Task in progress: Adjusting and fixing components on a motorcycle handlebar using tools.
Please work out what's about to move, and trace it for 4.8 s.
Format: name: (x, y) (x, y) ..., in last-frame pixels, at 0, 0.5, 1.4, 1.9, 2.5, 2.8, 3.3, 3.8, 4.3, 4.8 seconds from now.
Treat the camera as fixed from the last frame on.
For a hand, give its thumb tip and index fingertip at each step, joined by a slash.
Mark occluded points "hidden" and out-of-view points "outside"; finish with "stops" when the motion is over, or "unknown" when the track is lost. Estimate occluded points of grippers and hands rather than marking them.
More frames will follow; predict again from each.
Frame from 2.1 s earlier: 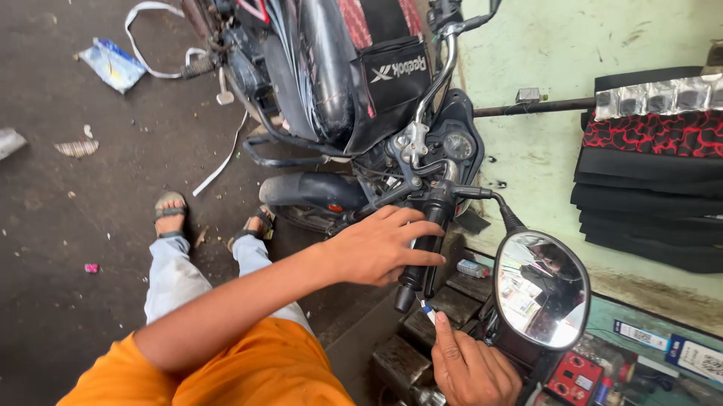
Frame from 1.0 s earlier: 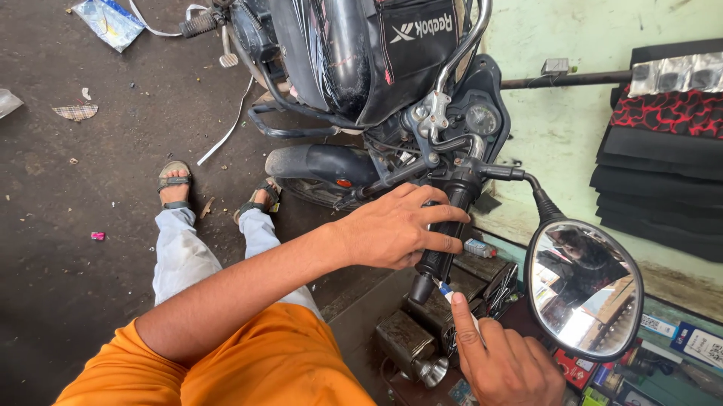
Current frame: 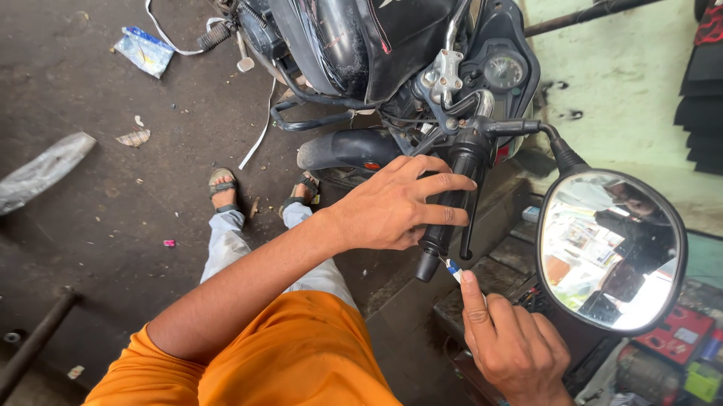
blue and white utility knife: (458, 273) (454, 273) (452, 268) (455, 269) (472, 266) (480, 264) (483, 264) (483, 261) (484, 259) (484, 252)
left hand: (421, 234)/(464, 223) (416, 234)/(465, 223) (420, 226)/(471, 218) (427, 230)/(483, 220) (437, 225)/(485, 210) (445, 222)/(483, 210) (497, 233)/(533, 195) (479, 230)/(522, 206) (490, 232)/(542, 211) (476, 217)/(531, 200)
right hand: (474, 296)/(468, 268) (469, 287)/(467, 267) (467, 269)/(469, 262) (465, 271)/(471, 262) (473, 270)/(491, 264) (475, 272)/(499, 263) (473, 272)/(502, 265) (467, 271)/(503, 263) (462, 266)/(509, 260) (456, 260)/(512, 257)

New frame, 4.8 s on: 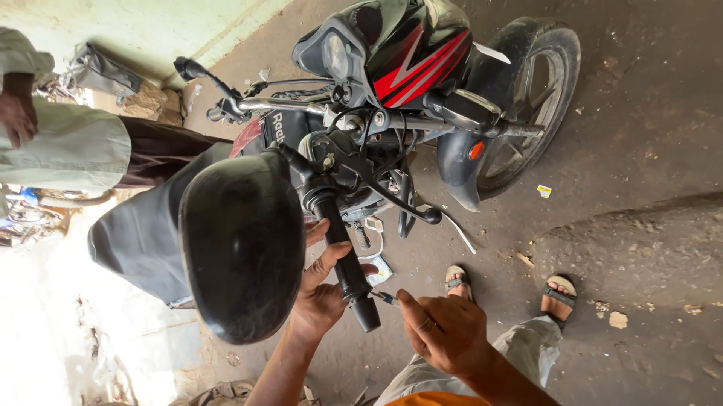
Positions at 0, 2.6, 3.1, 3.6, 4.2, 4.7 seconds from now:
blue and white utility knife: (391, 299) hidden hidden (327, 293) (382, 302) (386, 280)
left hand: (374, 273)/(351, 246) (355, 233)/(346, 239) (367, 235)/(354, 240) (364, 226)/(348, 234) (402, 209)/(382, 217) (407, 194)/(377, 198)

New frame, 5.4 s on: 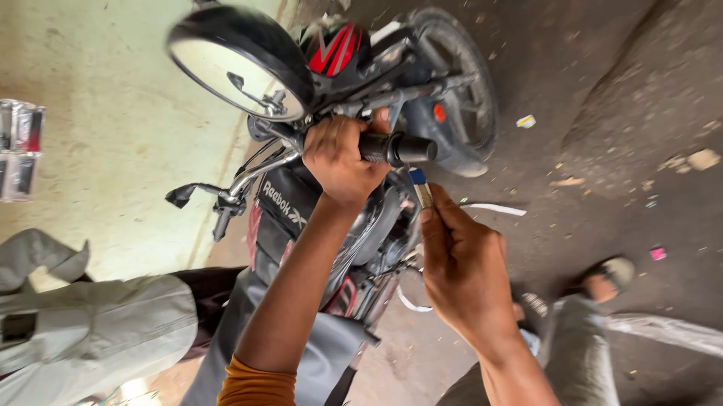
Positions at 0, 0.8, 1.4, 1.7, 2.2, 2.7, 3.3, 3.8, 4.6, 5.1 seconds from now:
blue and white utility knife: (424, 194) (383, 168) (377, 162) (375, 159) (379, 158) (370, 154) (355, 156) (353, 160) (366, 159) (375, 157)
left hand: (382, 109)/(364, 134) (366, 151)/(365, 137) (363, 140)/(358, 125) (368, 133)/(367, 109) (370, 137)/(370, 105) (369, 136)/(367, 109) (361, 120)/(358, 107) (364, 131)/(367, 110) (374, 125)/(376, 111) (373, 116)/(374, 113)
right hand: (427, 210)/(428, 183) (384, 184)/(392, 163) (377, 177)/(379, 162) (374, 171)/(370, 166) (378, 172)/(383, 153) (370, 165)/(358, 187) (360, 166)/(350, 171) (358, 168)/(354, 173) (372, 160)/(366, 168) (381, 157)/(372, 166)

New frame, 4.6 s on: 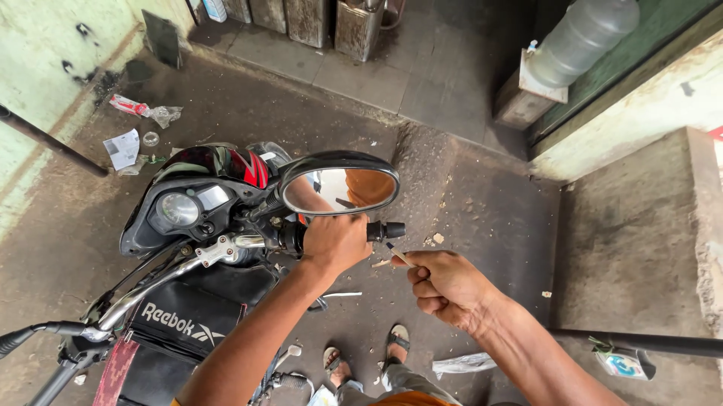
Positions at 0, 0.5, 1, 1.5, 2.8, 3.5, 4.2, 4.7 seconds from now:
blue and white utility knife: (400, 256) (403, 254) (403, 251) (425, 270) (400, 247) stops
left hand: (363, 237)/(361, 227) (361, 231)/(359, 229) (365, 232)/(360, 228) (361, 232)/(357, 229) (365, 240)/(362, 223) (366, 235)/(363, 212) (370, 226)/(366, 196) (369, 230)/(364, 195)
right hand: (410, 255)/(397, 264) (413, 252)/(398, 262) (413, 249)/(401, 257) (433, 279)/(414, 283) (409, 264)/(408, 237) (420, 267)/(407, 231) (416, 273)/(405, 234) (413, 276)/(406, 236)

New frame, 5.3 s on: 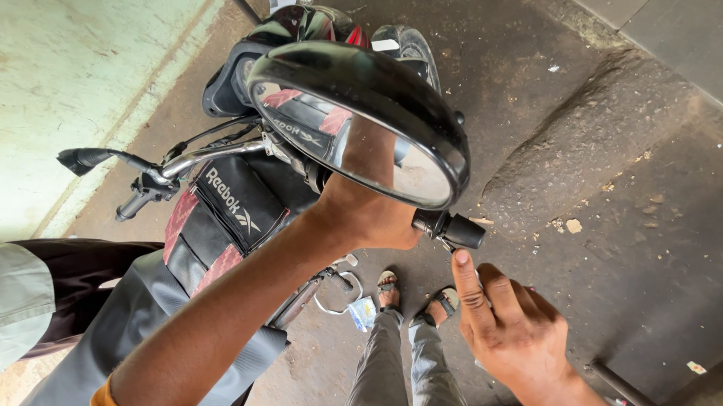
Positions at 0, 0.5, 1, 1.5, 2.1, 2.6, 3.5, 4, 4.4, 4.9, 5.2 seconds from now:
blue and white utility knife: (454, 253) (463, 263) (464, 262) (468, 264) (470, 264) (470, 263) (468, 258) (503, 273) (453, 222) (417, 211) (409, 217)
left hand: (414, 210)/(437, 138) (416, 211)/(441, 140) (416, 205)/(437, 132) (416, 208)/(432, 143) (415, 207)/(421, 146) (411, 207)/(419, 156) (407, 214)/(417, 168) (405, 212)/(411, 162) (435, 202)/(426, 182) (430, 199)/(401, 183) (420, 203)/(399, 183)
right hand: (472, 289)/(462, 250) (477, 288)/(459, 249) (483, 284)/(460, 250) (478, 276)/(461, 250) (487, 266)/(462, 254) (485, 263)/(460, 252) (476, 261)/(450, 255) (535, 257)/(524, 252) (507, 213)/(451, 205) (454, 192)/(412, 201) (438, 202)/(403, 206)

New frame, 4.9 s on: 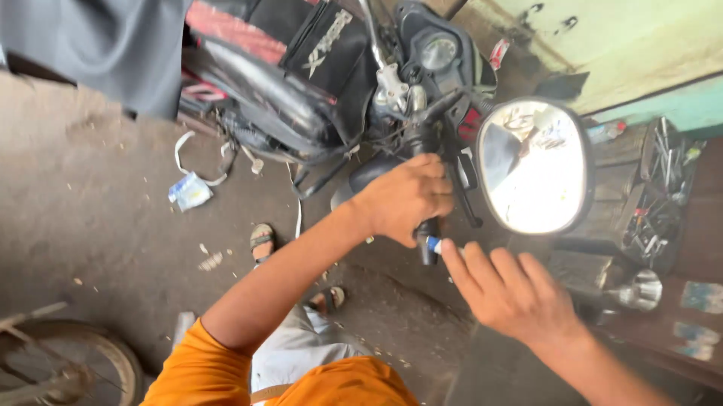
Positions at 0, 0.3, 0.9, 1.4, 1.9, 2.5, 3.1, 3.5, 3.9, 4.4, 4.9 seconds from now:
blue and white utility knife: (439, 246) (438, 244) (440, 248) (440, 249) (446, 249) (451, 252) (454, 254) (454, 253) (453, 253) (452, 249) (450, 246)
left hand: (430, 244)/(432, 214) (418, 236)/(432, 212) (418, 230)/(438, 209) (415, 232)/(440, 210) (414, 232)/(434, 212) (410, 234)/(429, 213) (409, 236)/(428, 213) (408, 235)/(427, 211) (418, 235)/(428, 210) (420, 234)/(425, 208) (427, 225)/(429, 203)
right hand: (476, 267)/(451, 239) (470, 263)/(450, 236) (469, 264)/(441, 233) (463, 257)/(446, 232) (471, 257)/(449, 233) (480, 264)/(456, 236) (486, 265)/(464, 240) (484, 266)/(465, 238) (485, 266)/(464, 237) (477, 256)/(465, 233) (471, 251)/(462, 230)

